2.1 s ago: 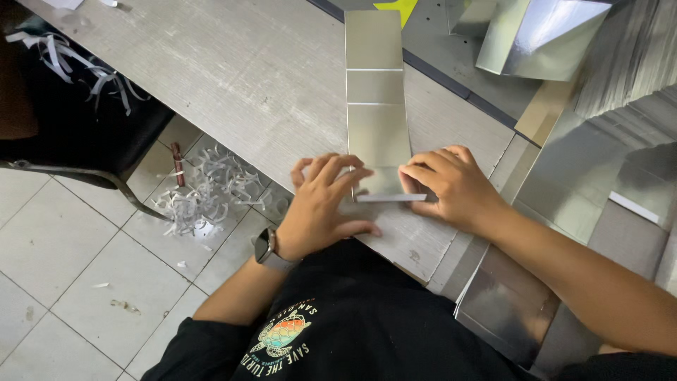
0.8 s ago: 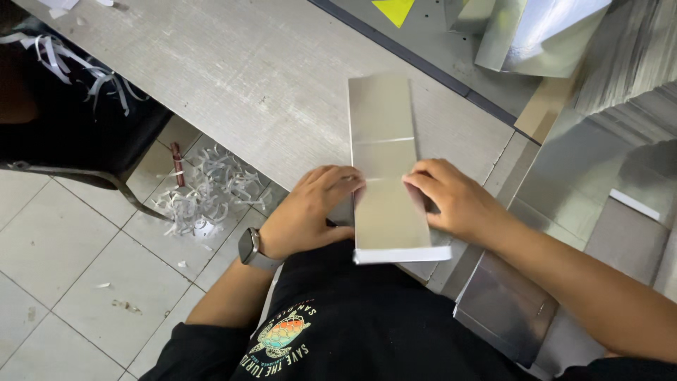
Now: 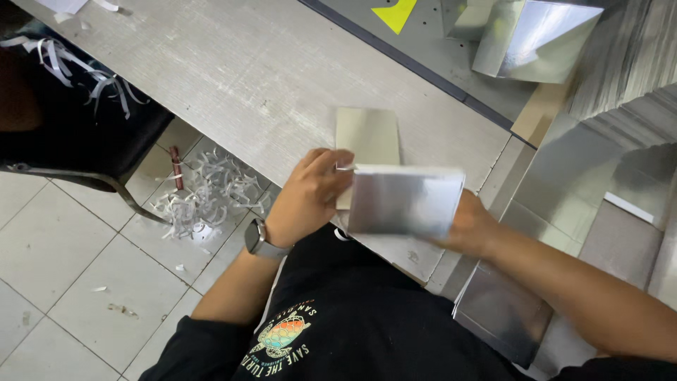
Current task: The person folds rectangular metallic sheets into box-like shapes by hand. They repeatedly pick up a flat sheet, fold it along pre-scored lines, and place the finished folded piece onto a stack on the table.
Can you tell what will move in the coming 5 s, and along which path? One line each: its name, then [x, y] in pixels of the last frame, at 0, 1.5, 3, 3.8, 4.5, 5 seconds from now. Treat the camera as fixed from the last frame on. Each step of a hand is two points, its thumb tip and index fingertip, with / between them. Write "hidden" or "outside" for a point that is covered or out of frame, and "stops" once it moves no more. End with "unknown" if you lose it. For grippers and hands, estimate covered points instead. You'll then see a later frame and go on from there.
scored silver sheet folded into a sleeve: [389, 180] [394, 149] [401, 190] [322, 140] [302, 131] [316, 119]
left hand: [350, 188]/[355, 180] [381, 204]/[380, 198] [331, 199]/[356, 142] [380, 208]/[400, 213] [384, 205]/[403, 213] [204, 177]/[198, 166]
right hand: [406, 219]/[414, 205] [435, 185]/[467, 144] [494, 138]/[493, 136] [413, 219]/[415, 213] [409, 212]/[420, 217] [470, 173]/[470, 189]

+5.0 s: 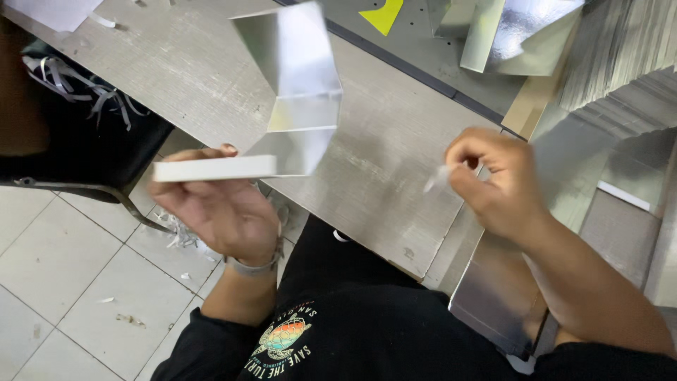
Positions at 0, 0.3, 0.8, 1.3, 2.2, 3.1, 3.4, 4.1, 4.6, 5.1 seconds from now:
scored silver sheet folded into a sleeve: [298, 122] [327, 183] [380, 196] [390, 217] [392, 218] [393, 217] [393, 216] [386, 205] [391, 210] [394, 222]
white tape backing strip: [436, 180] [392, 176] stops
left hand: [191, 182]/[186, 172] [265, 260]/[188, 164] [341, 267]/[332, 141] [379, 285]/[367, 156] [385, 285]/[380, 159] [390, 283]/[385, 160] [391, 286]/[387, 161] [390, 270]/[370, 153] [354, 242]/[366, 151] [364, 199]/[378, 175]
right hand: [453, 166]/[454, 182] [420, 174]/[433, 102] [435, 287]/[432, 192] [396, 294]/[410, 207] [393, 281]/[405, 205] [394, 282]/[400, 210] [394, 281]/[399, 211] [394, 267]/[387, 202] [426, 250]/[427, 239] [437, 197]/[448, 187]

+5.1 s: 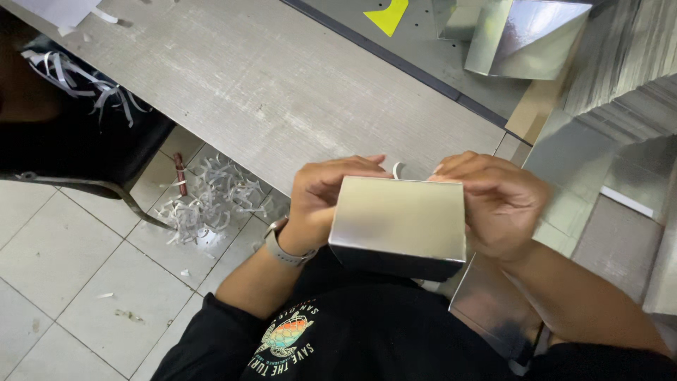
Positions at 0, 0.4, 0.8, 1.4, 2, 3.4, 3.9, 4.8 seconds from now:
scored silver sheet folded into a sleeve: [399, 224] [400, 235] [378, 224] [392, 158] outside hidden hidden hidden
scored silver sheet folded into a sleeve: hidden hidden hidden hidden hidden [527, 234] [531, 225] [378, 130]
small bunch of flat silver sheets: hidden hidden hidden hidden hidden [521, 237] [525, 230] [379, 135]
left hand: [369, 200]/[383, 176] [387, 205]/[384, 195] [378, 192]/[377, 182] [360, 190]/[307, 102] [435, 279]/[441, 244] [459, 316]/[480, 261] [463, 308]/[474, 247] [366, 194]/[368, 173]
right hand: [442, 200]/[454, 190] [430, 200]/[424, 199] [419, 256]/[391, 177] [436, 187]/[428, 131] outside/[623, 3] [512, 133]/[568, 116] [532, 111]/[570, 104] [378, 201]/[383, 167]

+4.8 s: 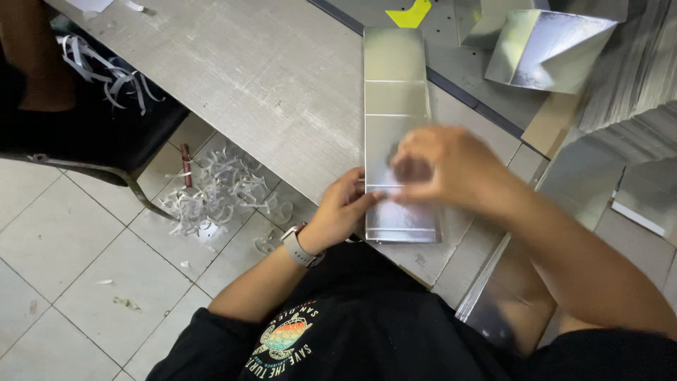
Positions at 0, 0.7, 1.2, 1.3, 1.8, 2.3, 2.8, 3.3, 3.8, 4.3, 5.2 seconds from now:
scored silver sheet folded into a sleeve: [398, 132] [393, 135] [395, 135] [395, 136] [393, 129] [393, 134] [394, 123] [401, 132] [396, 168] [398, 181] [399, 218]
left hand: [381, 195]/[384, 174] [378, 236]/[377, 221] [384, 231]/[382, 227] [384, 231]/[381, 226] [376, 216]/[379, 184] [394, 241]/[387, 217] [383, 194]/[365, 196] [393, 194]/[369, 197] [371, 268]/[383, 180] [374, 219]/[374, 187] [368, 188]/[377, 181]
right hand: [394, 203]/[401, 170] [409, 238]/[412, 225] [413, 235]/[415, 228] [414, 235]/[414, 229] [411, 217]/[432, 194] [420, 232]/[420, 187] [420, 195]/[429, 198] [421, 211]/[429, 145] [437, 206]/[427, 186] [427, 228]/[420, 189] [422, 217]/[393, 206]

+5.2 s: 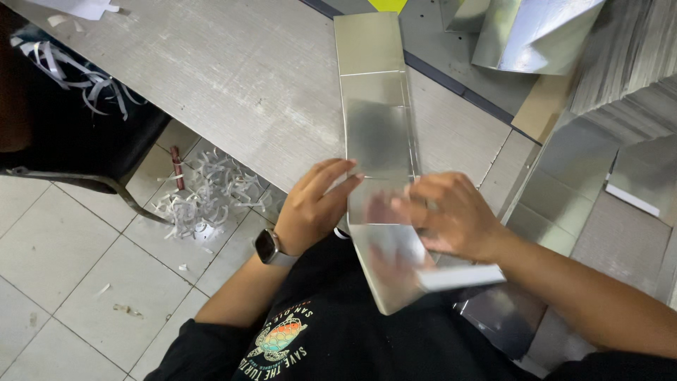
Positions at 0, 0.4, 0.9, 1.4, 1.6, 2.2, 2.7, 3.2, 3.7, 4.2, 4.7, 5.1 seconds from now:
scored silver sheet folded into a sleeve: [386, 217] [396, 218] [386, 137] [334, 138] [326, 139] [298, 138] [329, 132] [355, 186] [452, 216] [409, 227] [413, 223] [415, 225]
white tape backing strip: hidden hidden hidden hidden hidden hidden [466, 211] [380, 304] hidden hidden hidden hidden
left hand: [353, 188]/[362, 180] [354, 198]/[358, 190] [377, 209]/[362, 169] [364, 194]/[380, 194] [392, 193]/[399, 204] [397, 196]/[407, 202] [378, 192]/[395, 199] [184, 273]/[191, 186] [332, 282]/[322, 152] [379, 293]/[388, 159] [382, 295]/[391, 158] [385, 299]/[394, 161]
right hand: [410, 214]/[379, 206] [405, 235]/[405, 192] [406, 191]/[402, 185] [473, 158]/[458, 156] [413, 220]/[414, 210] [421, 204]/[428, 206] [487, 264]/[490, 267] [410, 261]/[406, 211] [486, 284]/[506, 149] [438, 287]/[446, 206] [434, 284]/[443, 204] [432, 282]/[445, 205]

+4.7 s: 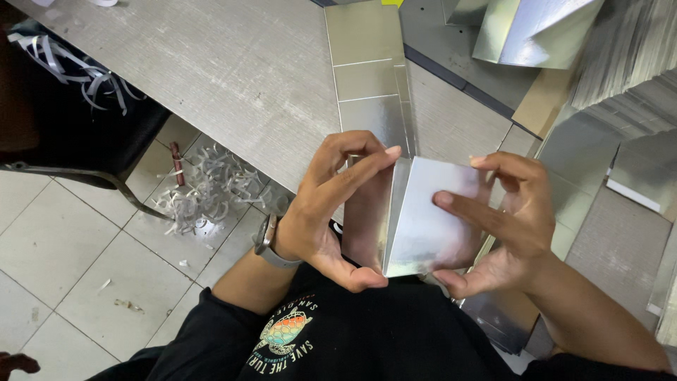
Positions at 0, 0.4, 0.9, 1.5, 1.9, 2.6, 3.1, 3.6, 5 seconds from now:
scored silver sheet folded into a sleeve: [413, 217] [415, 218] [416, 217] [408, 216] [427, 207] [413, 248] [459, 107] hidden hidden
small bunch of flat silver sheets: [371, 108] [371, 108] [371, 108] [371, 108] [371, 108] [371, 108] [371, 108] [388, 117] [603, 226]
left hand: [381, 288]/[390, 151] [384, 292]/[393, 154] [387, 288]/[394, 157] [399, 282]/[399, 161] [431, 268]/[405, 154] [367, 186]/[359, 209] [373, 169]/[370, 139] [384, 178]/[383, 158] [582, 260]/[546, 175]
right hand: [434, 278]/[443, 197] [432, 276]/[445, 199] [428, 278]/[436, 201] [417, 273]/[421, 202] [436, 259]/[442, 239] [476, 185]/[447, 164] [485, 77]/[487, 89] outside [566, 242]/[569, 218]

